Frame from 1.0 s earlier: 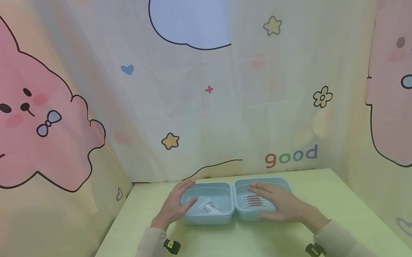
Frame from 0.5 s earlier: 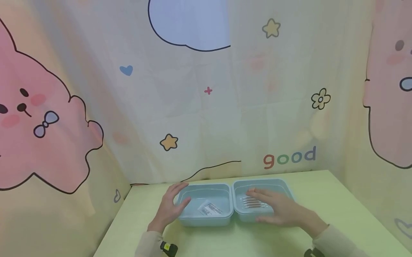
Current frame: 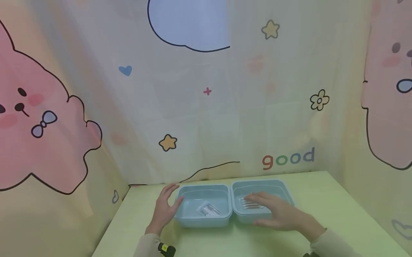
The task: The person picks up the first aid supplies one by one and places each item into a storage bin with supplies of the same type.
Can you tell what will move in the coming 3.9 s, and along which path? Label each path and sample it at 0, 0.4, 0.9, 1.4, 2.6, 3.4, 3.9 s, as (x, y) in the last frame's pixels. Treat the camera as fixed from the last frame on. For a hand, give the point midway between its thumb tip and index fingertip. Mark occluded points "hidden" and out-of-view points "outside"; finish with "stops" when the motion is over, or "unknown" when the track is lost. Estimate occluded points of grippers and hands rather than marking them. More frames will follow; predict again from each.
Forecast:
left hand: (186, 187) (183, 192) (184, 195) stops
right hand: (248, 205) (247, 208) (246, 212) (245, 214) (243, 221) (243, 224) (242, 232)

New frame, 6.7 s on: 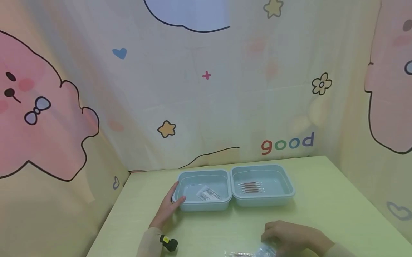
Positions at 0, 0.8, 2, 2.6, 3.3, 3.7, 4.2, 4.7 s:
long white and clear medical packet: (268, 253) (270, 251) (273, 249) (274, 248) (273, 244) (272, 243) (270, 242) (268, 240)
right hand: (267, 244) (271, 239) (268, 233) (269, 233) (269, 228) (268, 228) (266, 226) (265, 223)

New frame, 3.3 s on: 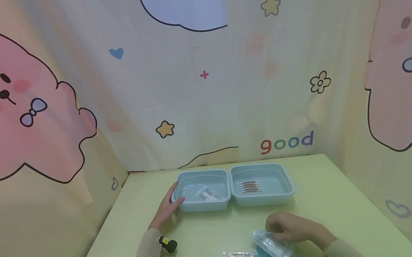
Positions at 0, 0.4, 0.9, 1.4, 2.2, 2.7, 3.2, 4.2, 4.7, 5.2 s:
long white and clear medical packet: (272, 244) (272, 243) (269, 242) (268, 240) (264, 238) (261, 235) (257, 231) (253, 226) (252, 224) (249, 222)
right hand: (268, 228) (268, 227) (266, 225) (264, 223) (261, 221) (258, 219) (255, 215) (252, 210) (251, 209) (249, 207)

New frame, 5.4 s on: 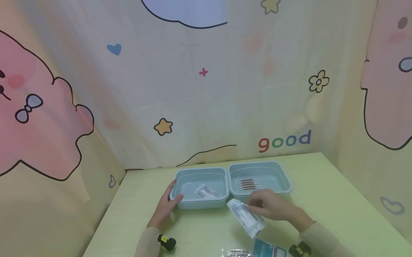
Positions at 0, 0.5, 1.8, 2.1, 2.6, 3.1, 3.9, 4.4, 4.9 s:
long white and clear medical packet: (246, 218) (243, 212) (236, 200) (235, 198) (233, 196) (230, 193) (223, 189) (221, 187) (220, 185)
right hand: (246, 203) (244, 199) (238, 188) (237, 188) (234, 186) (232, 184) (227, 181) (225, 179) (225, 178)

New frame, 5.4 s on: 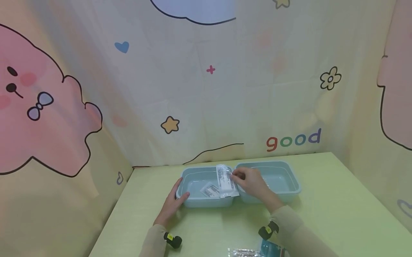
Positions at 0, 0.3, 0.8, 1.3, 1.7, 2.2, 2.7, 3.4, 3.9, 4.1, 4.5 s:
long white and clear medical packet: (227, 181) (227, 180) (224, 179) (221, 177) (221, 177) (218, 177) (216, 178) (219, 191) stops
right hand: (231, 174) (232, 174) (229, 172) (226, 171) (226, 171) (224, 170) (222, 171) (221, 171) (221, 172) (223, 172) (225, 172)

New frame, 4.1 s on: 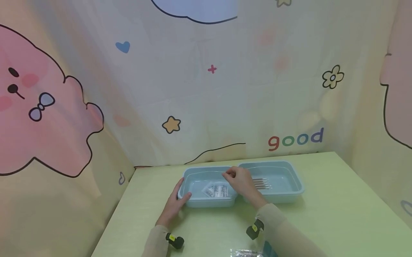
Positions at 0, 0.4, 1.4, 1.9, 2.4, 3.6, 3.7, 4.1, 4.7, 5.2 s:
right hand: (224, 172) (226, 172) (236, 178) (242, 185) (249, 193) (260, 208) (260, 208) (264, 215) (267, 220) (269, 225)

